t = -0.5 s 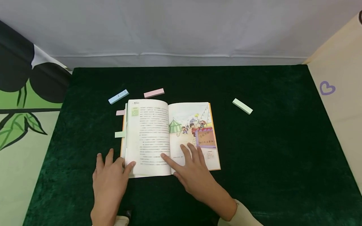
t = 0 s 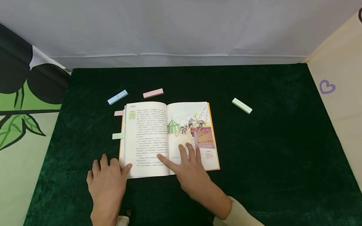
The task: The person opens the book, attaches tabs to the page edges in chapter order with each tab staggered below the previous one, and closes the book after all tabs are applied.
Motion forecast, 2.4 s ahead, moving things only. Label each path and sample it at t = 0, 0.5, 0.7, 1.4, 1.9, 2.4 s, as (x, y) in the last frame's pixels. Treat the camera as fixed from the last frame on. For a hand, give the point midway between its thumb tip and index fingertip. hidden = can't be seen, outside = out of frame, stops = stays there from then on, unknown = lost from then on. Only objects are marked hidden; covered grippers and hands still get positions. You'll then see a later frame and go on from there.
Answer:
left hand: (120, 167) (132, 154) (142, 148) (157, 147) (168, 147) (174, 149)
right hand: (163, 165) (162, 164) (162, 164) (166, 165) (177, 156) (193, 148)

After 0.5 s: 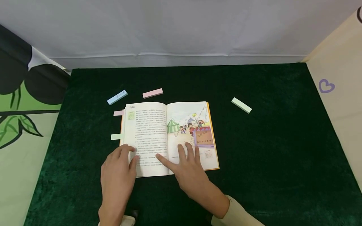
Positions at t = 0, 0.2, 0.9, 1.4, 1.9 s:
left hand: (131, 155) (141, 148) (156, 148) (167, 147) (173, 149)
right hand: (162, 164) (162, 164) (165, 165) (176, 156) (193, 148)

